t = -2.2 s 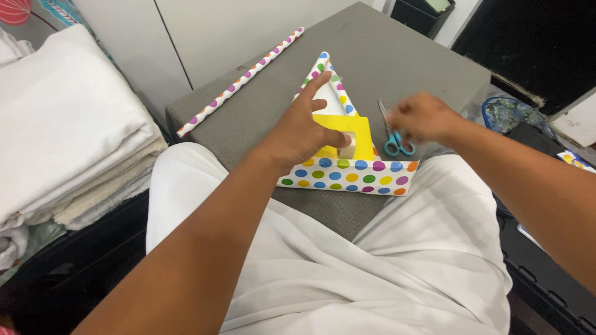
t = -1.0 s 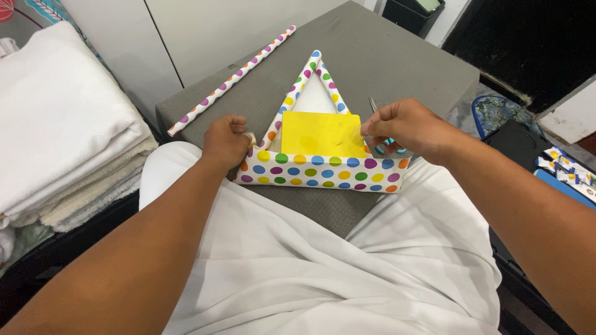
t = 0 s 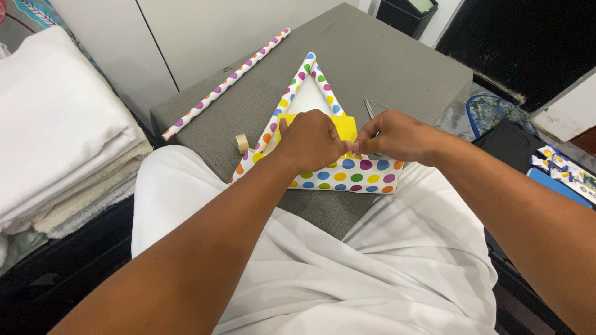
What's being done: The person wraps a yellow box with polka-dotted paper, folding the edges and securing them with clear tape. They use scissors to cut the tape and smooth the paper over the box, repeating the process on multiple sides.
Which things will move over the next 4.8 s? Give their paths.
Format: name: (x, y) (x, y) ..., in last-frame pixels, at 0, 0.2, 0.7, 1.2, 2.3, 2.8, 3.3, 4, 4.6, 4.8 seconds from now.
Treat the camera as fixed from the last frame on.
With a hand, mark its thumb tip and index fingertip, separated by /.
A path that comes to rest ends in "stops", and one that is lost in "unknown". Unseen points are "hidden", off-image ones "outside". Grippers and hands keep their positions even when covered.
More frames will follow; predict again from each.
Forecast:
left hand: (351, 150)/(331, 157) (348, 153)/(330, 158) (339, 149)/(332, 154) (338, 152)/(332, 155) (334, 155)/(332, 156) (334, 156)/(332, 155) (335, 156)/(332, 157) (335, 157)/(333, 156) (331, 158)/(332, 149) (335, 154)/(332, 142)
right hand: (354, 150)/(361, 155) (355, 150)/(359, 155) (357, 151)/(359, 155) (354, 154)/(365, 156) (352, 157)/(366, 156) (353, 158)/(365, 154) (353, 158)/(366, 154) (353, 160)/(365, 155) (352, 159)/(368, 155) (354, 158)/(376, 159)

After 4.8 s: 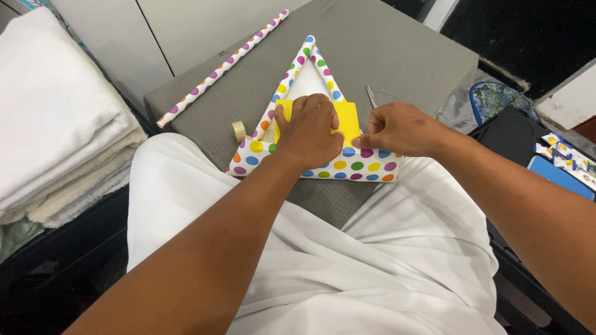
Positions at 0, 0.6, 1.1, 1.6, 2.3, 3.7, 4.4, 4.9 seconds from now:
yellow box: (341, 121) (342, 122) (342, 122) (341, 123) (342, 124) (337, 124) (328, 125) (307, 125)
left hand: (336, 141)/(333, 129) (341, 141)/(334, 125) (336, 139)/(333, 126) (333, 140)/(334, 124) (334, 140)/(334, 123) (320, 148)/(335, 115) (304, 141)/(320, 108) (280, 137)/(269, 95)
right hand: (356, 145)/(378, 146) (355, 145)/(366, 150) (353, 149)/(365, 153) (348, 150)/(367, 154) (350, 149)/(368, 152) (348, 145)/(366, 146) (354, 143)/(366, 132) (333, 170)/(330, 104)

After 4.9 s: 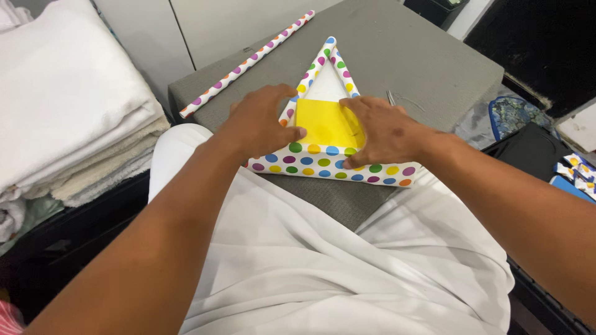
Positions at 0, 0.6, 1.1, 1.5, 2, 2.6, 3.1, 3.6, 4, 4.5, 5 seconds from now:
yellow box: (326, 124) (322, 121) (328, 126) (331, 128) (335, 110) (325, 122) (333, 146) (330, 153) stops
polka-dot wrapping paper sheet: (328, 163) (327, 160) (324, 161) (322, 161) (319, 147) (315, 157) (344, 196) (325, 186) stops
left hand: (299, 134)/(290, 92) (265, 144)/(239, 129) (314, 168)/(315, 176) (319, 157)/(300, 171) (314, 128)/(303, 138) (311, 154)/(305, 153) (354, 167)/(338, 179) (328, 127)/(316, 123) (330, 125)/(307, 128) (316, 114)/(293, 130) (284, 132)/(293, 112)
right hand: (349, 170)/(350, 105) (334, 155)/(343, 104) (334, 124)/(348, 111) (345, 116)/(349, 134) (358, 102)/(348, 120) (342, 112)/(338, 131) (347, 122)/(352, 134) (371, 140)/(369, 137) (369, 168)/(359, 142) (386, 165)/(375, 150) (398, 154)/(402, 145)

